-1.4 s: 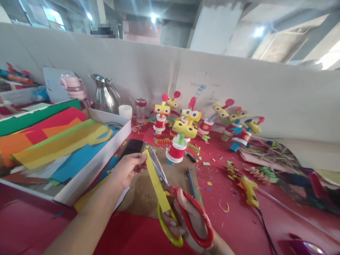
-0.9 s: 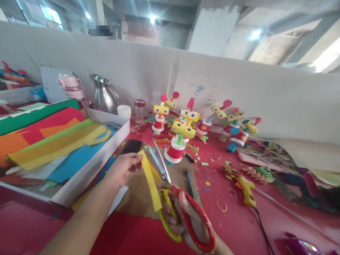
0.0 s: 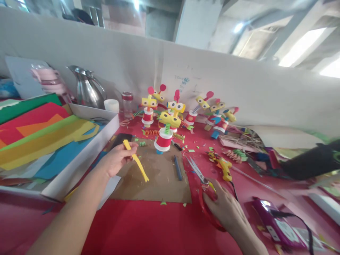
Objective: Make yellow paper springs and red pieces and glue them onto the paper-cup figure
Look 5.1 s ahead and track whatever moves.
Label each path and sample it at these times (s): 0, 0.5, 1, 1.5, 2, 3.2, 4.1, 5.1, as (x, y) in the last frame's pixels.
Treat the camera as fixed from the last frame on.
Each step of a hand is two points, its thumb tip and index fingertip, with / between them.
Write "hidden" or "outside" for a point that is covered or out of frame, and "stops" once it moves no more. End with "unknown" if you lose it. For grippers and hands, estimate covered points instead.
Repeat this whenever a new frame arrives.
yellow paper strip: (137, 161) (142, 165) (149, 163) (130, 150) (154, 178) (150, 164) (149, 160) (152, 159)
yellow paper strip: (143, 169) (142, 173) (149, 167) (154, 163) hidden hidden hidden hidden
left hand: (138, 147)/(138, 146) (142, 152)/(142, 142) (144, 150)/(145, 149) (124, 138)/(124, 139) (151, 156)/(148, 156) (152, 162)/(154, 162) (157, 158)/(154, 161) (148, 151)/(148, 150)
right hand: (207, 191)/(206, 181) (210, 189)/(208, 182) (150, 168)/(151, 165) (167, 171)/(163, 170) (156, 167)/(150, 170) (159, 167)/(158, 168) (157, 169)/(156, 170) (159, 169)/(159, 172)

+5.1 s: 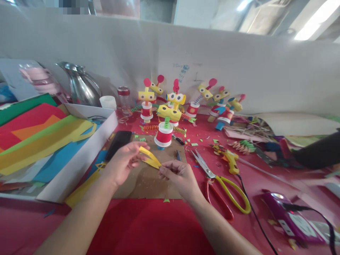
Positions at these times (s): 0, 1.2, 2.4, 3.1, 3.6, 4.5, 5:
yellow paper strip: (151, 157) (137, 147) (119, 144) (130, 180) (126, 180) (131, 181) (134, 173)
left hand: (145, 148)/(146, 147) (141, 145)/(139, 150) (121, 137)/(119, 142) (144, 168)/(141, 169) (128, 163)/(132, 166) (106, 165)/(118, 158) unknown
right hand: (159, 167)/(159, 169) (165, 161)/(162, 164) (165, 167)/(162, 169) (163, 166)/(162, 166) (166, 165)/(161, 162) (154, 179)/(153, 186) (157, 179)/(155, 184)

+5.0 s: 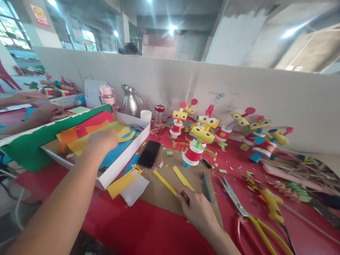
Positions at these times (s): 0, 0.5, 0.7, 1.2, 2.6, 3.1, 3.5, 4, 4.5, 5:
yellow paper strip: (166, 183) (166, 183) (166, 183) (166, 183) (166, 183) (166, 183) (166, 183) (166, 183) (174, 177) (179, 179)
yellow paper offcut with cut-out end: (123, 183) (123, 183) (123, 183) (123, 183) (123, 183) (123, 183) (123, 183) (129, 178) (124, 176) (126, 181)
light green paper sheet: hidden (120, 153) (120, 153) (120, 153) hidden (108, 150) (108, 151) (117, 159) stops
large yellow paper sheet: (93, 139) (96, 139) (92, 137) (100, 140) stops
right hand: (181, 195)/(179, 199) (184, 196)/(181, 199) (184, 196)/(181, 200) (183, 196)/(180, 200) (183, 196)/(180, 198) (183, 191)/(177, 186) (184, 191)/(177, 186) (184, 192)/(177, 184) (187, 190)/(181, 184) (192, 193)/(186, 186)

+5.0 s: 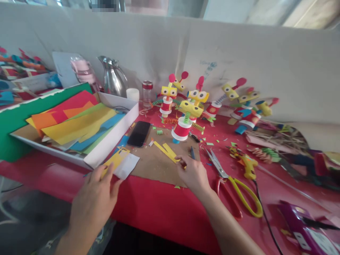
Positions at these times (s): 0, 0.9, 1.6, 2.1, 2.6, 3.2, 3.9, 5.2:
yellow paper strip: (166, 153) (166, 170) (167, 173) stops
yellow paper strip: (170, 151) (177, 157) (180, 150) (173, 147) (174, 143) (172, 143) (169, 144) (174, 148)
left hand: (120, 176)/(116, 163) (162, 152)/(159, 149) (176, 152)/(167, 142) (179, 147)/(176, 147) (179, 150)/(179, 145) (178, 146)/(174, 143) (177, 145)/(173, 144) (179, 148)/(174, 148)
right hand: (180, 164)/(175, 159) (185, 162)/(186, 163) (182, 157)/(181, 158) (182, 159)/(179, 153) (183, 151)/(182, 151) (182, 152)/(181, 151) (181, 152)/(183, 155) (176, 155)/(176, 157)

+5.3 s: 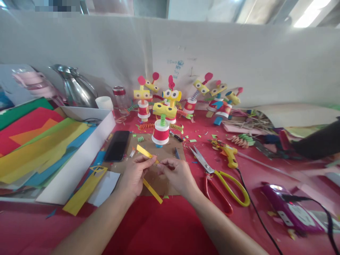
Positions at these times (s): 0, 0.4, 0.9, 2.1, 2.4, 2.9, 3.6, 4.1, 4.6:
yellow paper strip: (151, 189) (151, 189) (151, 189) (151, 189) (151, 189) (150, 190) (159, 156) (149, 170) (152, 171)
yellow paper strip: (152, 157) (148, 159) (152, 157) (150, 159) (150, 157) (159, 147) (157, 144) (151, 159) (150, 162)
left hand: (157, 157)/(154, 157) (144, 150)/(139, 154) (155, 157)/(154, 156) (129, 140)/(126, 143) (148, 153)/(146, 154) (149, 175)/(150, 173) (156, 161)/(153, 161) (159, 165)/(157, 162) (161, 166)/(155, 165)
right hand: (157, 164)/(156, 170) (155, 167)/(156, 176) (157, 165)/(158, 172) (156, 168)/(158, 175) (157, 166)/(158, 173) (164, 159)/(164, 164) (163, 159)/(160, 163) (158, 165)/(153, 171) (160, 164)/(153, 168)

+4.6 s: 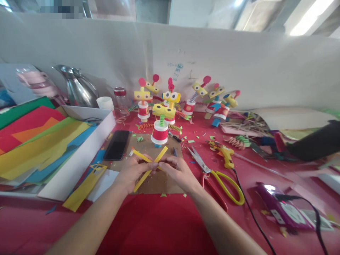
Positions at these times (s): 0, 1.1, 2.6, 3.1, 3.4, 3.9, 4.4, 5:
yellow paper strip: (150, 169) (150, 158) (168, 148) (177, 145) (178, 145) (177, 143) stops
yellow paper strip: (149, 161) (152, 154) (132, 148) (139, 147) (140, 151) (136, 149) stops
left hand: (160, 165)/(153, 164) (153, 156)/(150, 156) (152, 152)/(150, 152) (159, 160)/(156, 158) (160, 163)/(157, 159) (158, 162)/(153, 155) stops
right hand: (158, 163)/(152, 167) (159, 161)/(158, 162) (162, 156)/(164, 160) (164, 156)/(169, 152) (165, 156)/(169, 152) (160, 160)/(159, 163) stops

